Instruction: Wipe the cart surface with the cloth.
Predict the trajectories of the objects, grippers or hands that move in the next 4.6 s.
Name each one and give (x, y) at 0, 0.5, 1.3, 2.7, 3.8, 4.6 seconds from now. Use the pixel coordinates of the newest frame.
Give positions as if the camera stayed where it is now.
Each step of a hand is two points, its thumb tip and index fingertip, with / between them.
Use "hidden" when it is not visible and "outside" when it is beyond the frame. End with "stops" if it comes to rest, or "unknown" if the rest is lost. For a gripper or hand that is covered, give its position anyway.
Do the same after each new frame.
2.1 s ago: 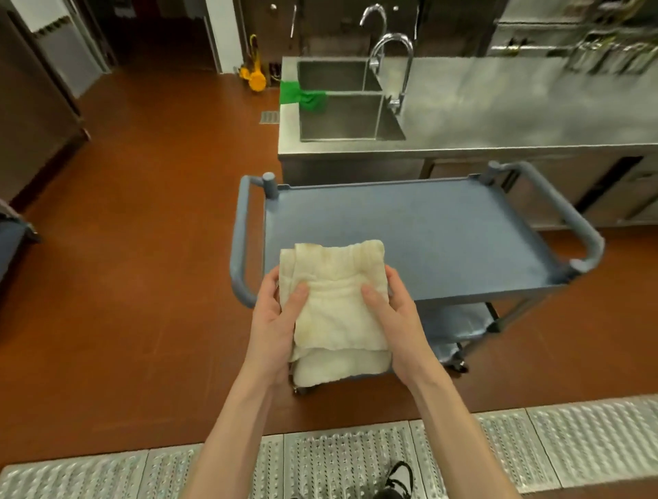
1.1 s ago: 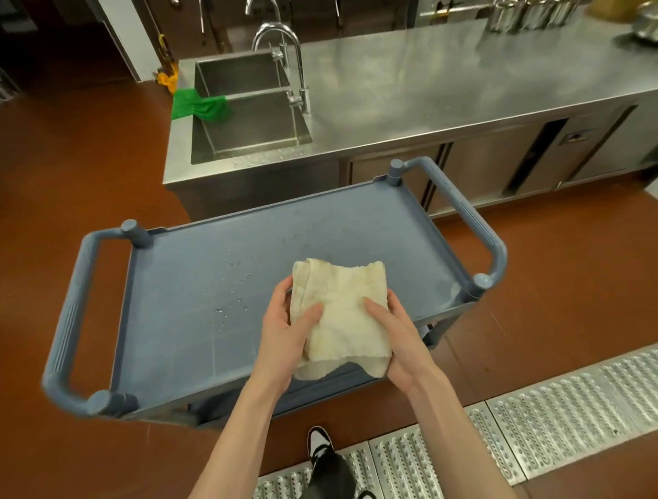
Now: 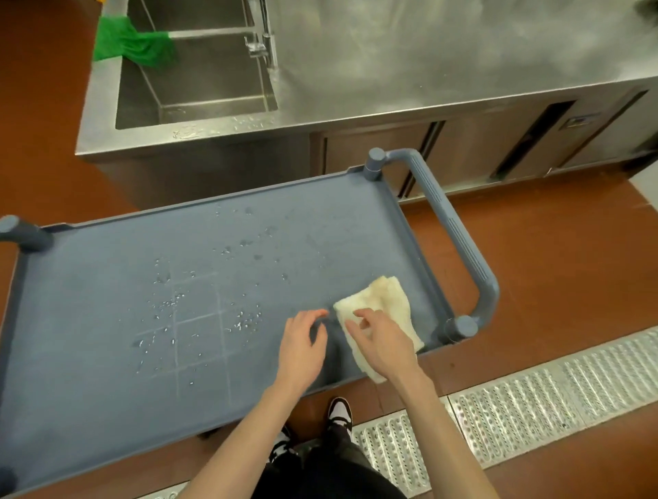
folded cream cloth: (378, 324) (377, 327) (364, 328) (382, 318) (302, 344) (264, 358)
left hand: (319, 327)/(328, 314) (331, 341)/(322, 316) (331, 338)/(320, 312) (294, 340)/(279, 312) (240, 360)/(228, 334) (223, 373)/(218, 338)
right hand: (352, 319)/(354, 313) (343, 327)/(351, 292) (339, 317)/(348, 292) (362, 303)/(370, 282) (280, 332)/(290, 307) (239, 349)/(253, 322)

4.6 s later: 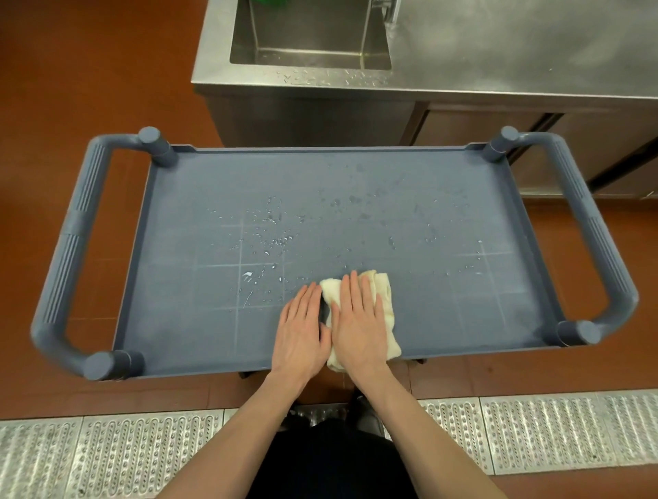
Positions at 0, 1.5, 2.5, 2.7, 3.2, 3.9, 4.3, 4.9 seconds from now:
folded cream cloth: (359, 319) (355, 318) (309, 321) (334, 321) (307, 323) (289, 326) (260, 323) (262, 319)
left hand: (320, 324)/(316, 290) (258, 328)/(254, 290) (229, 329)/(226, 295) (204, 328)/(199, 295) (192, 330)/(188, 295) (178, 328)/(178, 296) (170, 324)/(171, 291) (159, 332)/(163, 288)
right hand: (338, 305)/(350, 283) (338, 302)/(350, 280) (288, 307)/(303, 284) (315, 303)/(332, 283) (287, 304)/(307, 284) (269, 309)/(288, 286) (238, 307)/(258, 284) unknown

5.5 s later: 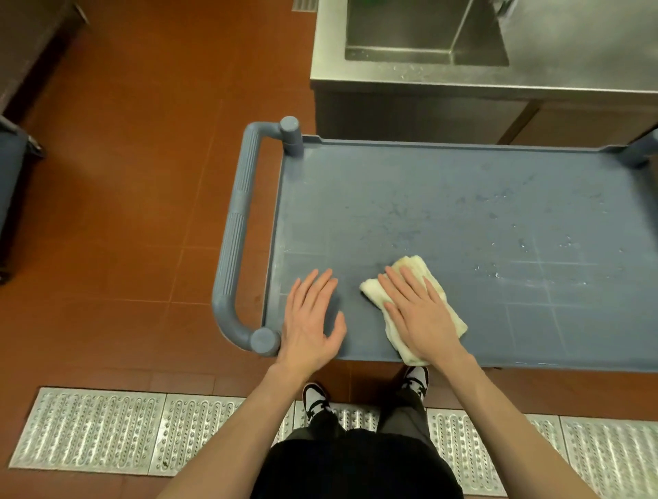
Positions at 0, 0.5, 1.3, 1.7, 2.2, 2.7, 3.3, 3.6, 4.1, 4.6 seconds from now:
folded cream cloth: (413, 309) (441, 306) (557, 295) (638, 301) outside (577, 292) outside (638, 275) (565, 269) (626, 267)
left hand: (338, 311)/(333, 280) (402, 289)/(395, 267) (482, 279)/(473, 257) (487, 281)/(475, 257) (489, 284)/(475, 256) (490, 281)/(475, 255) (495, 280)/(477, 256) (503, 279)/(477, 254) stops
right hand: (389, 301)/(385, 277) (416, 306)/(405, 281) (536, 278)/(530, 261) (618, 280)/(613, 265) (657, 276)/(657, 264) (551, 277)/(549, 259) (649, 257)/outside (618, 254)/(620, 242) (548, 253)/(542, 239) (610, 248)/(613, 236)

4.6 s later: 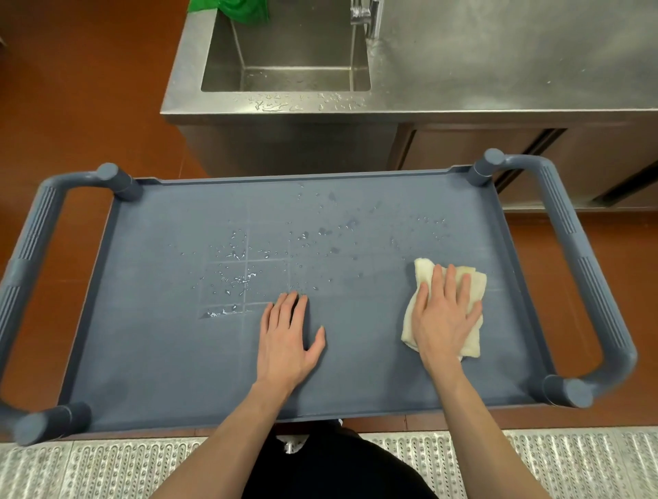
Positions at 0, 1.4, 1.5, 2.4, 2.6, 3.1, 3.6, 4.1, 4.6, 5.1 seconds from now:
folded cream cloth: (445, 308) (244, 325) (237, 326) (219, 326) (196, 328) (263, 312) (166, 319) (229, 306) (283, 298) (301, 297)
left hand: (318, 327)/(301, 299) (201, 354)/(194, 319) (194, 353)/(188, 319) (156, 344)/(146, 315) (145, 349)/(142, 316) (148, 347)/(142, 317) (130, 344)/(127, 314) (135, 340)/(125, 317) (163, 329)/(157, 307) (244, 293)/(240, 272)
right hand: (427, 288)/(439, 273) (218, 316)/(229, 292) (212, 318)/(222, 293) (194, 314)/(209, 292) (171, 319)/(184, 294) (243, 296)/(259, 279) (144, 328)/(139, 300) (205, 300)/(213, 281) (260, 287)/(269, 270) (280, 290)/(285, 270)

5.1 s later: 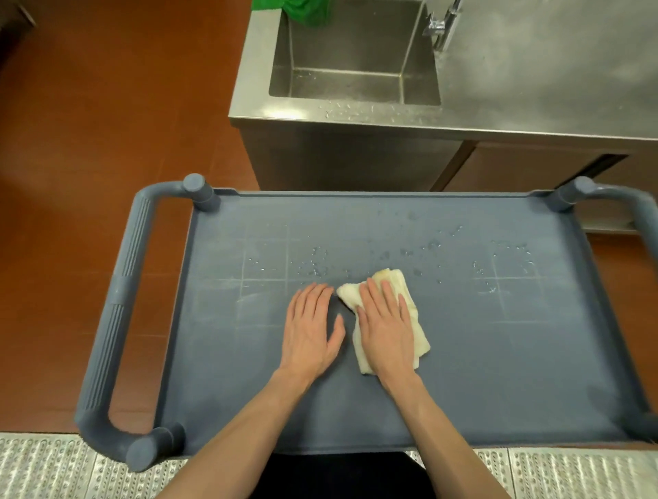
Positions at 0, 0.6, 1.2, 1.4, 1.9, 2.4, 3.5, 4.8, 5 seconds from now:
folded cream cloth: (387, 320) (483, 316) (579, 319) (578, 316) (458, 305) (501, 296) (508, 288) (386, 290) (351, 288)
left hand: (336, 315)/(328, 291) (394, 315)/(387, 292) (396, 315)/(388, 292) (396, 313)/(388, 290) (396, 312)/(388, 288) (395, 313)/(389, 289) (398, 313)/(388, 288) (323, 316)/(311, 299) (318, 316)/(307, 298)
right hand: (366, 312)/(367, 290) (466, 299)/(468, 283) (568, 298)/(571, 286) (565, 293)/(569, 284) (440, 295)/(437, 276) (485, 281)/(484, 266) (491, 272)/(492, 258) (365, 277)/(367, 263) (330, 283)/(331, 265)

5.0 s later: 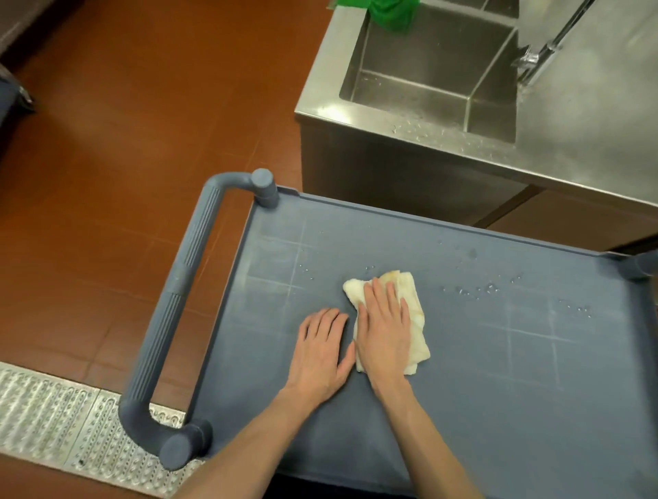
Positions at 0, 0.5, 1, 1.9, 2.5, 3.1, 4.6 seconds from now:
folded cream cloth: (389, 320) (421, 329) (350, 302) (371, 303) (283, 287) (362, 306) (527, 332)
left hand: (350, 342)/(341, 320) (290, 319)/(284, 300) (291, 318)/(283, 296) (278, 314)/(272, 294) (274, 313)/(267, 283) (282, 313)/(274, 287) (473, 314)/(467, 291)
right hand: (368, 309)/(371, 290) (410, 307)/(416, 293) (331, 286)/(338, 270) (356, 282)/(363, 269) (258, 303)/(248, 275) (340, 299)/(339, 280) (514, 322)/(514, 301)

